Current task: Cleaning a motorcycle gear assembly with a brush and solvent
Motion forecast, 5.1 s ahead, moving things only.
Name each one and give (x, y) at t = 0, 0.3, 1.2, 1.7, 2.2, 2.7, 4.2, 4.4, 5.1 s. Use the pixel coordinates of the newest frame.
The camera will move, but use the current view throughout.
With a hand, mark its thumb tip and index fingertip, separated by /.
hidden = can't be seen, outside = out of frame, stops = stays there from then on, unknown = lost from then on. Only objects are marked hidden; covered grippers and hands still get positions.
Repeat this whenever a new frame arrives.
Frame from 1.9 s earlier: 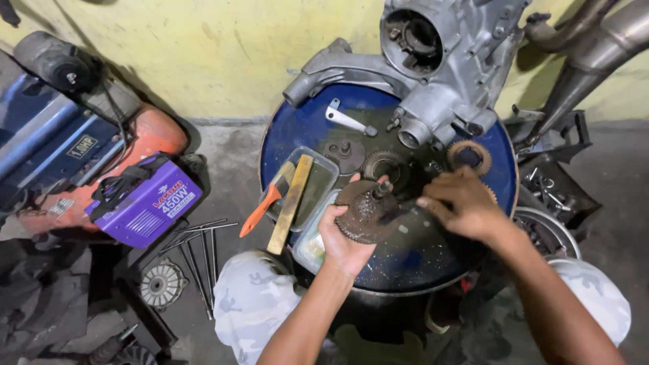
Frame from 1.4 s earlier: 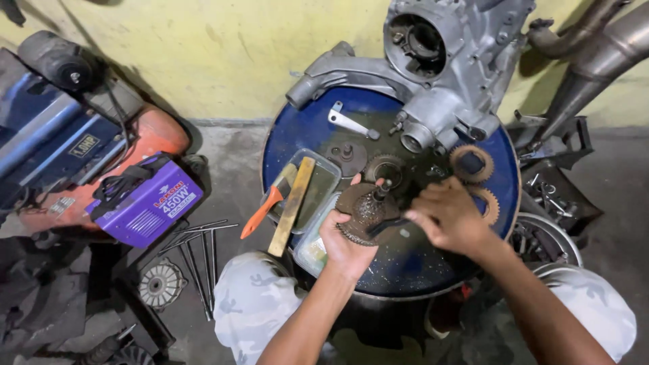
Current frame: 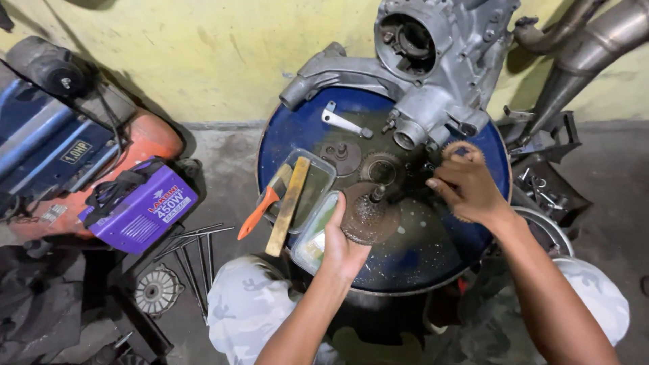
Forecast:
metal gear cluster with shaft: (368, 212) (363, 206) (383, 201) (391, 198) (407, 196) (408, 202) (387, 195) (392, 199) (396, 208)
small black scrubbing brush: (416, 186) (417, 173) (392, 217) (433, 195) (452, 161) (433, 161) (440, 176) (431, 184) (409, 178)
left hand: (342, 193)/(364, 187) (340, 191)/(358, 186) (367, 189)/(381, 187) (354, 192)/(384, 185) (398, 210)/(381, 182) (400, 214)/(390, 195) (348, 186)/(375, 181) (350, 187)/(377, 181) (361, 191)/(384, 182)
right hand: (428, 180)/(439, 190) (438, 172)/(445, 187) (390, 214)/(392, 189) (413, 194)/(413, 206) (423, 166)/(417, 180) (416, 175)/(405, 188) (456, 164)/(456, 181) (446, 181)/(451, 185) (433, 178)/(450, 192)

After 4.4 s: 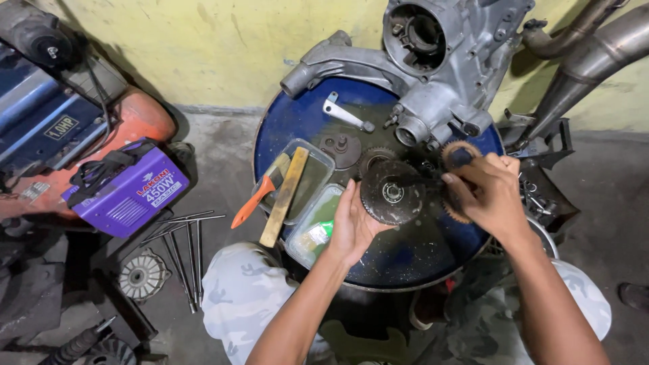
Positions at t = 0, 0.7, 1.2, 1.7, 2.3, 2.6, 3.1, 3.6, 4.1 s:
metal gear cluster with shaft: (392, 193) (395, 203) (395, 206) (399, 212) (370, 185) (376, 190) (372, 186) (374, 184) (379, 185)
small black scrubbing brush: (431, 180) (410, 173) (418, 186) (414, 196) (400, 191) (408, 196) (406, 195) (396, 199) (388, 203)
left hand: (350, 178)/(377, 174) (361, 183)/(384, 175) (361, 182)/(383, 180) (381, 193)/(388, 191) (350, 192)/(343, 180) (362, 195)/(353, 184) (354, 188)/(352, 183) stops
right hand: (447, 177)/(452, 182) (434, 174)/(450, 189) (443, 176)/(459, 187) (433, 186)/(443, 184) (424, 194)/(437, 192) (433, 191)/(451, 200) (430, 189)/(448, 201) (416, 195)/(432, 205) (408, 199)/(423, 210)

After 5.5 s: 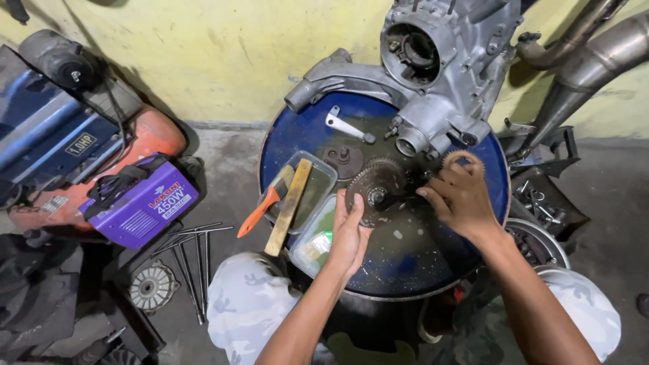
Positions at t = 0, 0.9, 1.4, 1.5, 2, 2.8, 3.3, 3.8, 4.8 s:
metal gear cluster with shaft: (376, 195) (391, 196) (390, 197) (390, 195) (372, 188) (376, 191) (360, 190) (361, 192) (375, 200)
small black scrubbing brush: (402, 198) (401, 199) (403, 194) (396, 205) (380, 208) (373, 212) (394, 190) (398, 186) (370, 213)
left hand: (356, 190)/(360, 195) (371, 199)/(373, 204) (372, 199)/(375, 203) (369, 197)/(372, 199) (342, 186)/(350, 189) (346, 187)/(354, 191) (329, 187)/(338, 185) (334, 188)/(342, 188) (339, 189)/(367, 184)
right hand: (417, 188)/(431, 195) (416, 194)/(428, 198) (416, 194)/(427, 195) (413, 195)/(424, 197) (395, 218)/(399, 229) (392, 223)/(394, 230) (406, 199)/(415, 214) (410, 200)/(421, 213) (390, 227)/(389, 231)

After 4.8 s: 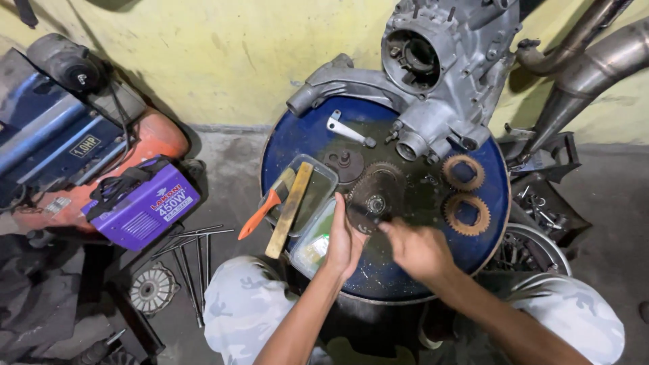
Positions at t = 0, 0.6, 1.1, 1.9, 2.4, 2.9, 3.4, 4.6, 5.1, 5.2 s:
metal gear cluster with shaft: (373, 203) (353, 189) (358, 194) (393, 214) (395, 209) (371, 209) (362, 210) (337, 208) (350, 204) (357, 205)
small black scrubbing brush: (369, 216) (386, 212) (393, 202) (408, 186) (413, 191) (366, 235) (360, 234) (374, 220) (367, 217) (362, 216)
left hand: (338, 192)/(366, 187) (315, 184)/(337, 175) (321, 189)/(338, 177) (390, 220)/(385, 207) (380, 211)/(374, 194) (335, 196)/(358, 197) (330, 196)/(347, 184) (317, 204)/(319, 191) (326, 195)/(329, 187) (334, 196)/(338, 187)
right hand: (388, 229)/(387, 234) (402, 227)/(405, 232) (410, 218)/(407, 226) (404, 220)/(410, 197) (407, 216)/(415, 207) (389, 230)/(380, 230) (375, 240)/(376, 229) (392, 224)/(404, 239) (382, 226)/(389, 233) (375, 222)/(380, 223)

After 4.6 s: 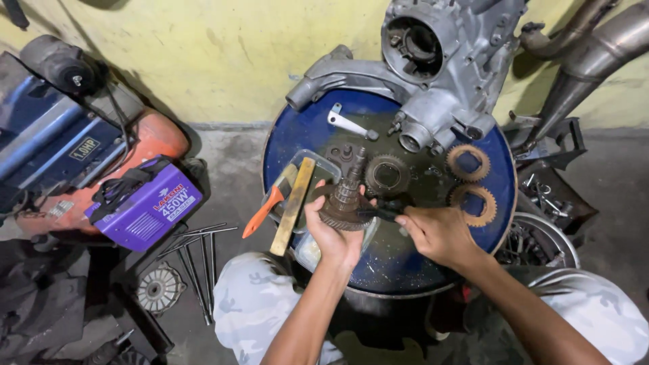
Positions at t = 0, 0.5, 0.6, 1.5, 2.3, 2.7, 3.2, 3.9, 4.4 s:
metal gear cluster with shaft: (344, 201) (357, 197) (364, 198) (354, 203) (334, 197) (332, 198) (337, 199) (383, 203) (381, 201)
small black scrubbing brush: (381, 213) (374, 210) (369, 209) (398, 202) hidden hidden hidden hidden hidden
green-handled paintbrush: (330, 240) (330, 240) (330, 240) (330, 240) (330, 240) (366, 217) (394, 189) (427, 204) (418, 217)
left hand: (323, 197)/(325, 184) (332, 189)/(334, 180) (340, 189)/(344, 180) (325, 192)/(346, 183) (305, 188)/(324, 178) (305, 188)/(323, 182) (309, 187)/(325, 184) (361, 177)/(375, 184) (363, 177)/(376, 178)
right hand: (400, 216)/(413, 231) (390, 219)/(397, 225) (382, 215)/(388, 216) (411, 203)/(427, 216) (368, 222)/(373, 209) (372, 223)/(375, 211) (414, 171)/(416, 169) (451, 206)/(454, 202) (451, 224)/(468, 218)

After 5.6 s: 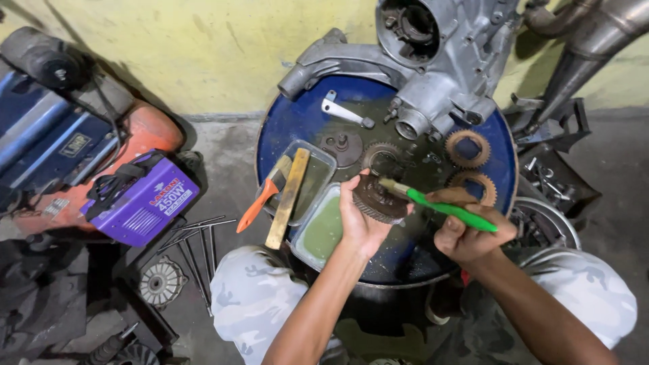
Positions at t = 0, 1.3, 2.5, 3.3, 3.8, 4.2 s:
metal gear cluster with shaft: (381, 197) (373, 200) (397, 219) (368, 199) (373, 196) (347, 194)
green-handled paintbrush: (434, 204) (450, 189) (437, 163) (474, 204) (370, 237) (414, 219)
left hand: (360, 175)/(371, 170) (347, 179)/(371, 174) (371, 184)/(414, 187) (337, 183)/(362, 164) (339, 185)/(367, 164) (313, 179)/(337, 157)
right hand: (453, 210)/(461, 202) (486, 184)/(534, 176) (468, 146)/(470, 134) (499, 198)/(490, 202) (372, 265)/(369, 250) (414, 233)/(416, 220)

